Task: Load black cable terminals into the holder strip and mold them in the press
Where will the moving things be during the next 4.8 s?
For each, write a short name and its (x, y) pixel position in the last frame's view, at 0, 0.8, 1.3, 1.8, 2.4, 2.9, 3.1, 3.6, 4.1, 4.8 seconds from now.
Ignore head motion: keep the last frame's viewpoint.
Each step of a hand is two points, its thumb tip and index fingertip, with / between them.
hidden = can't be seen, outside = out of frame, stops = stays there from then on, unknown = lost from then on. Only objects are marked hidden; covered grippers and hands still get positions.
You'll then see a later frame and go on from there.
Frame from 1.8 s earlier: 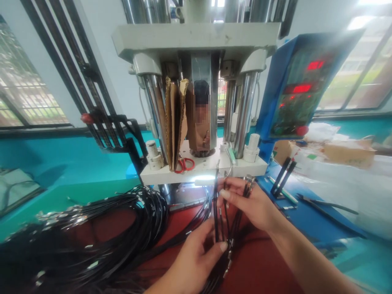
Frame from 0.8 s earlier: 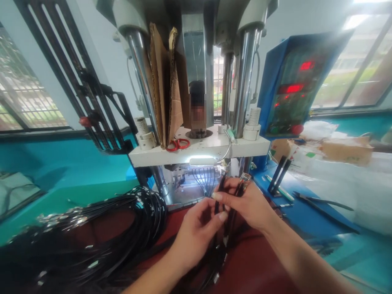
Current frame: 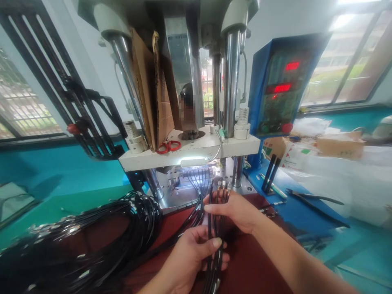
black cable bundle with metal terminals: (216, 237) (212, 239) (208, 242) (205, 242) (211, 243) (212, 250) (214, 258) (218, 268) (221, 269) (233, 270)
metal holder strip: (184, 207) (184, 207) (184, 207) (184, 207) (184, 207) (184, 207) (184, 207) (188, 205) (231, 216) (250, 226)
left hand: (222, 239)/(218, 239) (217, 240)/(216, 233) (218, 240)/(214, 233) (216, 235)/(215, 225) (217, 242)/(222, 246) (221, 232)/(225, 237) (220, 231)/(223, 235) (225, 240)/(227, 239) (231, 237)/(230, 237) (255, 247)/(250, 253)
right hand: (206, 211)/(206, 203) (212, 220)/(207, 211) (205, 221)/(205, 206) (206, 223)/(202, 212) (205, 212)/(200, 207) (203, 213)/(198, 201) (200, 218)/(197, 225) (208, 203)/(205, 202) (243, 226)/(235, 225) (258, 226)/(247, 220)

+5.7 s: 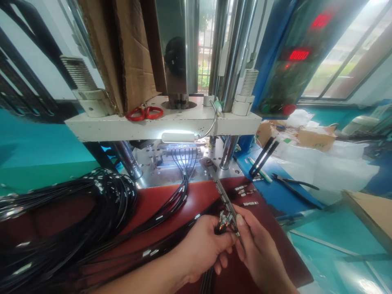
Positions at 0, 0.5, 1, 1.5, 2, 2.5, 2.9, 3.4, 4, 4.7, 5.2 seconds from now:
black cable bundle with metal terminals: (211, 261) (210, 257) (211, 260) (210, 263) (210, 267) (207, 264) (205, 265) (205, 268) (207, 262) stops
metal holder strip: (228, 206) (242, 213) (244, 214) (238, 215) (235, 217) (239, 217) (238, 216) (235, 217) (239, 219) stops
left hand: (240, 236)/(236, 244) (230, 224)/(224, 223) (236, 234)/(228, 229) (238, 239)/(233, 239) (240, 237)/(233, 241) (228, 226)/(222, 224) (230, 225)/(225, 232) (233, 231)/(227, 238) (226, 233)/(225, 226) (219, 228)/(213, 226) (221, 229)/(216, 226)
right hand: (238, 217)/(229, 206) (250, 218)/(241, 212) (249, 217)/(237, 211) (245, 221)/(234, 211) (243, 222)/(231, 213) (246, 222)/(236, 214) (245, 222)/(238, 214) (243, 222)/(232, 214) (248, 223)/(238, 215) (245, 223)/(234, 215) (244, 224)/(231, 216)

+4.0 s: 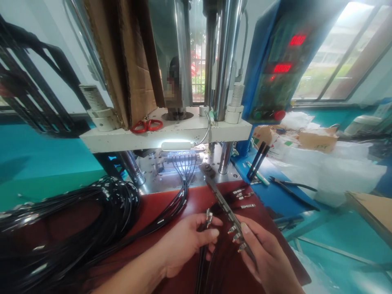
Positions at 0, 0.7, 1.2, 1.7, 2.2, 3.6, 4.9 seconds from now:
metal holder strip: (232, 219) (230, 219) (228, 220) (227, 220) (225, 222) (225, 223) (230, 224)
left hand: (222, 234)/(222, 228) (215, 229)/(211, 228) (218, 230)/(214, 228) (221, 228)/(219, 230) (222, 230)/(219, 232) (218, 225)/(215, 226) (208, 216)/(203, 214)
right hand: (241, 223)/(234, 217) (238, 223)/(230, 217) (238, 224)/(228, 218) (238, 224)/(227, 219) (236, 230)/(225, 220) (236, 227)/(226, 220) (239, 227)/(230, 218)

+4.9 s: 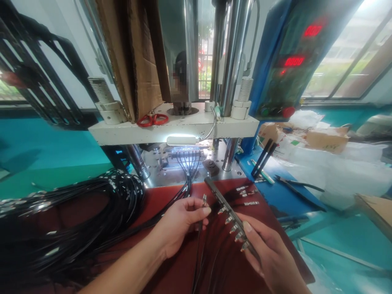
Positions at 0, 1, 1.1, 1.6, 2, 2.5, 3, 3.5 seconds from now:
metal holder strip: (233, 219) (230, 219) (230, 219) (231, 219) (232, 219) (230, 220) (229, 221) (223, 213)
left hand: (211, 210)/(206, 209) (214, 207)/(209, 219) (214, 207)/(209, 219) (209, 206)/(209, 211) (202, 199)/(199, 207) (210, 205)/(207, 213) (211, 206)/(209, 212) (189, 168)/(188, 174)
right hand: (243, 222)/(233, 214) (241, 222)/(234, 216) (241, 222)/(233, 217) (243, 223)/(233, 216) (242, 223)/(234, 217) (241, 225)/(231, 217) (237, 226)/(227, 217) (227, 227)/(223, 224)

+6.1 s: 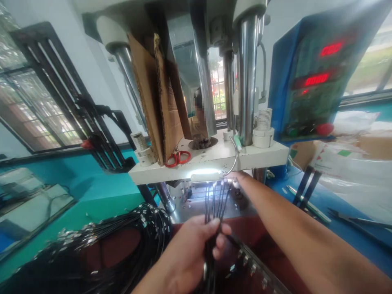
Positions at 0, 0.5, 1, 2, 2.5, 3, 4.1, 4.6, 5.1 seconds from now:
black cable bundle with metal terminals: (236, 282) (236, 282) (236, 282) (236, 282) (236, 282) outside hidden (208, 226) (208, 226)
metal holder strip: (257, 263) (257, 263) (257, 263) (257, 263) (257, 263) (266, 269) hidden (209, 183) (210, 183)
metal holder strip: hidden (208, 207) (214, 215) (210, 221) (214, 214) stops

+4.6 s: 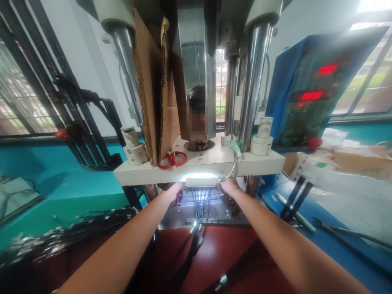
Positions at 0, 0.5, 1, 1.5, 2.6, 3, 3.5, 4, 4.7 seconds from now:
black cable bundle with metal terminals: (197, 233) (197, 233) (196, 239) (198, 240) (201, 237) (204, 227) (204, 231) stops
right hand: (216, 175)/(216, 172) (219, 179)/(221, 177) (213, 187)/(216, 184) (217, 186)/(217, 186) (218, 187)/(217, 187) (215, 186)/(217, 186) (215, 187)/(217, 186) (214, 186)/(216, 185) (208, 189)/(210, 188)

